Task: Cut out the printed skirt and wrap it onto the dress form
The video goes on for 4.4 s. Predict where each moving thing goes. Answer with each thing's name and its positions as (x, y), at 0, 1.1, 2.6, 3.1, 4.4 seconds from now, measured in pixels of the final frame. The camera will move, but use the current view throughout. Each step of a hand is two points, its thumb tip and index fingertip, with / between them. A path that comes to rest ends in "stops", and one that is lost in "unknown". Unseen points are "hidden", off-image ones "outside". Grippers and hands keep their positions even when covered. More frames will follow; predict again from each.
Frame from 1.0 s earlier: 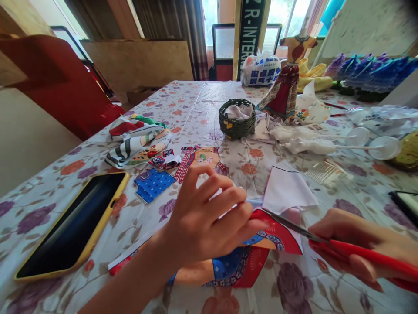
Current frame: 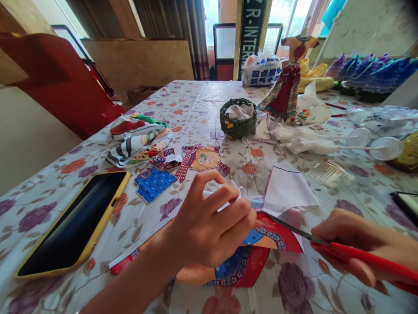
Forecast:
red-handled scissors: (321, 243) (319, 198) (338, 180) (374, 186) outside
printed skirt fabric, orange and blue with red hem: (229, 264) (221, 259) (234, 235) (275, 237) (293, 160)
left hand: (249, 215)/(249, 219) (250, 203)/(244, 203) (259, 115)/(251, 129) (379, 172)/(349, 177) (251, 42)/(235, 42)
right hand: (332, 265)/(322, 255) (308, 219)/(301, 220) (324, 195)/(316, 186) (346, 217)/(338, 190) (405, 164)/(409, 164)

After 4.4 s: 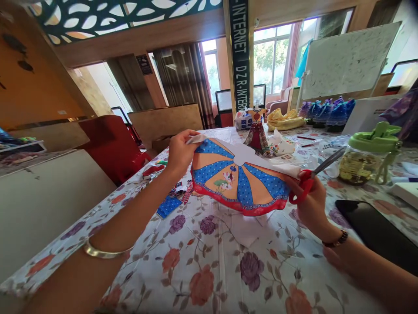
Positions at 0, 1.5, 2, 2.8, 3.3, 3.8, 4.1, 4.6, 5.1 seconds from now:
red-handled scissors: (310, 177) (266, 205) (268, 199) (267, 206) (275, 198) (279, 196) (276, 197) (272, 204) (274, 202)
printed skirt fabric, orange and blue with red hem: (234, 181) (208, 216) (208, 207) (206, 204) (205, 207) (207, 213) (209, 215) (212, 221) (211, 220)
white fabric offcut: (248, 229) (248, 229) (248, 229) (249, 208) (248, 206) (249, 208) (249, 207) (253, 203) (248, 208)
left hand: (207, 139)/(203, 138) (267, 259)/(249, 233) (251, 223)/(252, 223) (236, 201)/(241, 211) (241, 205)/(240, 213) (243, 215)/(239, 207) (243, 207)/(248, 198) (260, 203)/(263, 199) (229, 194)/(236, 196)
right hand: (289, 178)/(298, 178) (255, 216)/(265, 217) (256, 211)/(261, 208) (256, 217)/(257, 211) (261, 213)/(266, 209) (263, 211)/(269, 205) (261, 212)/(267, 207) (258, 217)/(262, 212) (261, 215)/(265, 210)

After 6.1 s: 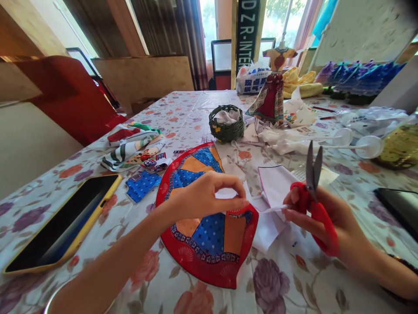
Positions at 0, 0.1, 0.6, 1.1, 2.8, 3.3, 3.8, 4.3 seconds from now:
red-handled scissors: (312, 196) (306, 196) (286, 234) (287, 220) (283, 229) stops
left hand: (250, 206)/(247, 206) (247, 201)/(242, 203) (237, 181)/(233, 187) (235, 176)/(236, 174) (236, 172)/(235, 173) (239, 173)/(236, 174) stops
right hand: (287, 214)/(292, 204) (283, 214)/(287, 207) (289, 264)/(305, 257) (281, 242)/(297, 246) (283, 247)/(273, 238) (279, 251)/(291, 260) (277, 246)/(286, 257) (274, 245)/(285, 254)

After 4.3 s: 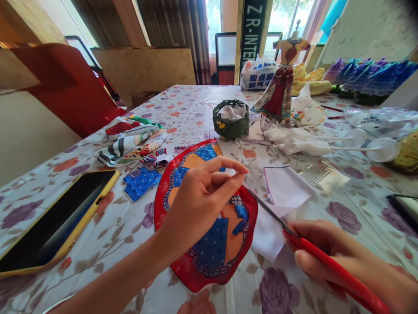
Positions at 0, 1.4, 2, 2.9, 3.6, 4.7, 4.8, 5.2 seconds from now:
red-handled scissors: (294, 236) (294, 230) (294, 230) (293, 232) (294, 235) (312, 219) (319, 228) (332, 255)
printed skirt fabric, orange and blue with red hem: (206, 225) (199, 225) (199, 224) (199, 224) (200, 224) (200, 231) (201, 233) (202, 238)
left hand: (248, 178)/(246, 178) (238, 194)/(226, 194) (237, 190)/(228, 196) (237, 191)/(227, 195) (238, 189)/(227, 194) (250, 191)/(244, 190) (252, 192)/(249, 190) (263, 189)/(262, 180)
right hand: (287, 257)/(297, 266) (287, 236)/(306, 265) (287, 241)/(298, 266) (283, 247)/(297, 279) (283, 251)/(303, 281) (320, 221)/(301, 257) (325, 232)/(304, 265) (326, 275)/(327, 296)

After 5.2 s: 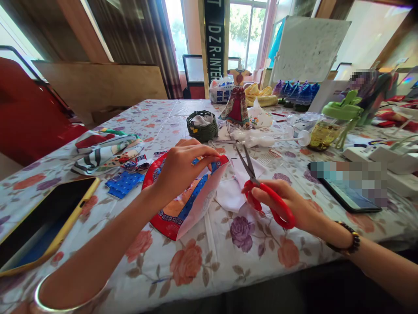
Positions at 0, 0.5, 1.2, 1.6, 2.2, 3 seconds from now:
red-handled scissors: (256, 184) (258, 168) (271, 151) (304, 74) (234, 169) (225, 175)
printed skirt fabric, orange and blue with red hem: (185, 196) (197, 206) (206, 197) (234, 161) (211, 205) (208, 206)
left hand: (220, 160)/(220, 156) (247, 182)/(250, 188) (233, 176)/(234, 175) (230, 88)/(232, 85) (180, 209)/(195, 195) (215, 190)/(220, 189)
right hand: (251, 191)/(259, 209) (251, 174)/(248, 183) (257, 166)/(261, 167) (275, 91)/(280, 96) (234, 192)/(237, 186) (226, 195)/(226, 188)

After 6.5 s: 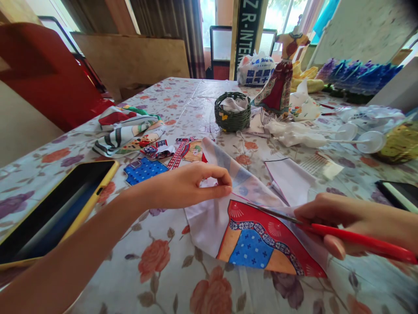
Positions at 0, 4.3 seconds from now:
right hand: (310, 245)/(308, 247) (324, 255)/(298, 235)

